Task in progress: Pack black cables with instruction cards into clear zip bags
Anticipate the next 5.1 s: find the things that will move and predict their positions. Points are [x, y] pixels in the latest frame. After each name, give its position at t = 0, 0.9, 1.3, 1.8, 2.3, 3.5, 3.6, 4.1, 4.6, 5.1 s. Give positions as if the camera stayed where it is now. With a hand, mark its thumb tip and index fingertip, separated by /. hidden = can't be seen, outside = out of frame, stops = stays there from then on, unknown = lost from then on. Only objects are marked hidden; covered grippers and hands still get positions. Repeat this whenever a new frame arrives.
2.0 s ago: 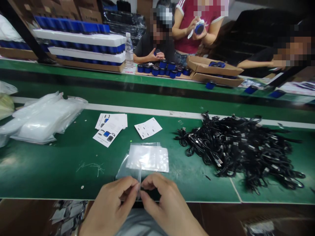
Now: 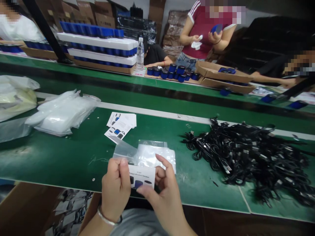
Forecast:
clear zip bag: [125, 152] [127, 154] [139, 151] [142, 161] [144, 167] [140, 158] [141, 158] [147, 165] [153, 188] [155, 193]
white instruction card: [141, 177] [154, 175] [153, 186] [151, 167] [148, 166] [141, 156] [142, 156] [148, 162] [154, 186] [154, 192]
coiled black cable: hidden hidden hidden hidden hidden [166, 172] [166, 172] [155, 172] [155, 190] [156, 198]
left hand: [123, 162]/[126, 165] [127, 160]/[126, 169] [139, 167]/[138, 175] [150, 180]/[152, 184] [151, 182]/[153, 187] [150, 171]/[152, 175] [150, 171]/[152, 175] [158, 186]/[162, 190] [157, 195]/[159, 186] [161, 187]/[159, 190]
right hand: [140, 186]/[154, 158] [156, 176]/[158, 186] [162, 187]/[154, 194] [162, 186]/[161, 202] [157, 177]/[156, 179] [174, 181]/[174, 177] [173, 182]/[172, 178] [167, 178]/[157, 177] [168, 191]/[166, 186] [165, 187]/[163, 184]

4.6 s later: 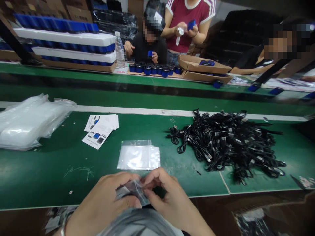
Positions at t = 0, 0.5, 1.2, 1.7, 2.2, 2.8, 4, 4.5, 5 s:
clear zip bag: [132, 191] [134, 196] [134, 194] [132, 190] [138, 188] [134, 196] [134, 199] hidden hidden
white instruction card: [129, 191] [130, 197] [130, 197] [127, 193] [136, 192] [130, 197] [130, 201] hidden hidden
coiled black cable: [134, 193] [135, 202] [135, 197] [135, 193] [141, 192] hidden [137, 200] hidden hidden
left hand: [138, 198]/[139, 187] [141, 188]/[141, 191] [134, 177]/[136, 188] [126, 173]/[128, 175] [134, 178]/[136, 186] [135, 199]/[135, 190] [130, 183]/[133, 191] unknown
right hand: [147, 192]/[144, 187] [146, 187]/[143, 185] [146, 182]/[143, 183] [150, 178]/[149, 185] [149, 176]/[146, 179] [146, 198]/[135, 203] [140, 186]/[138, 191] [131, 180]/[129, 176] [141, 161]/[140, 143]

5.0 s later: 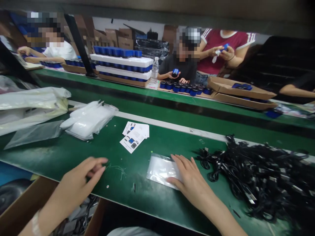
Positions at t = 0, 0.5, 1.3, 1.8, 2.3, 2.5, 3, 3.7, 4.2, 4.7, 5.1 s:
bunch of instruction cards: [132, 140] [131, 137] [130, 133] [132, 129] [133, 130] [133, 128] [134, 129] stops
loose pile of instruction cards: [137, 130] [139, 129] [134, 134] [136, 132] [138, 134] [138, 134] [139, 135] [140, 135] [141, 135] [140, 137] [136, 130]
right hand: [170, 176]/[171, 157] [171, 177]/[167, 158] [134, 146]/[128, 123] [135, 138]/[131, 116] [134, 137]/[132, 117] [135, 137]/[132, 117] [135, 133]/[133, 118] [135, 133]/[136, 117] [135, 132]/[136, 117] [136, 135]/[135, 118] [139, 134]/[136, 123]

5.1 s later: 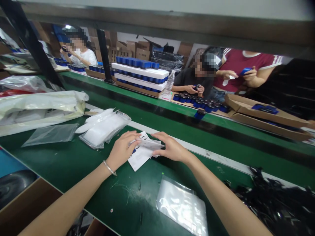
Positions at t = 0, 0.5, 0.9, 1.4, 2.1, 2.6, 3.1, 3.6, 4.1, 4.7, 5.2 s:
bunch of instruction cards: [149, 143] [146, 200] [142, 206] [137, 215] [146, 220] [148, 234] outside outside outside outside outside
left hand: [139, 141]/[141, 142] [129, 188]/[133, 186] [131, 192]/[134, 191] [125, 201]/[132, 202] [125, 219]/[126, 187] [147, 216]/[142, 197] [163, 199]/[168, 200] outside/[174, 213] outside/[174, 220] [166, 235]/[173, 223] [170, 233]/[175, 218]
right hand: [153, 152]/[150, 138] [152, 206]/[149, 196] [149, 220]/[154, 199] [148, 227]/[141, 220] [156, 229]/[149, 222] outside/[150, 222] outside outside outside outside outside

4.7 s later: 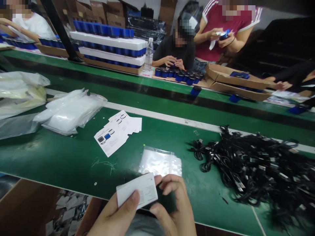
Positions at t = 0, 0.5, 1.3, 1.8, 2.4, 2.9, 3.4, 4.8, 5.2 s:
bunch of instruction cards: [137, 192] [138, 189] [149, 220] [161, 215] [171, 190] [170, 186] [166, 168] [168, 134] [167, 134]
left hand: [137, 188]/[147, 178] [140, 186]/[149, 175] [156, 225]/outside unknown
right hand: [153, 202]/[163, 197] [154, 190]/[149, 214] [158, 221]/outside [163, 210]/[163, 221] [176, 190]/[170, 200] [176, 185]/[171, 198] [178, 167]/[168, 157] [167, 129]/[171, 139] [129, 140]/[132, 137]

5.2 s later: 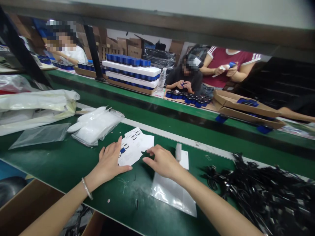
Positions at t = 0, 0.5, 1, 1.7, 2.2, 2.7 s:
bunch of instruction cards: [128, 151] [127, 153] [122, 164] [123, 167] [126, 194] outside
left hand: [130, 163]/[121, 137] [131, 166]/[117, 137] [114, 152]/[114, 149] [112, 155]/[117, 159] [113, 178]/[119, 171] [145, 202]/[150, 186]
right hand: [146, 158]/[148, 155] [134, 159]/[139, 158] [130, 167]/[128, 165] [130, 170]/[125, 171] [136, 205]/[127, 193] outside

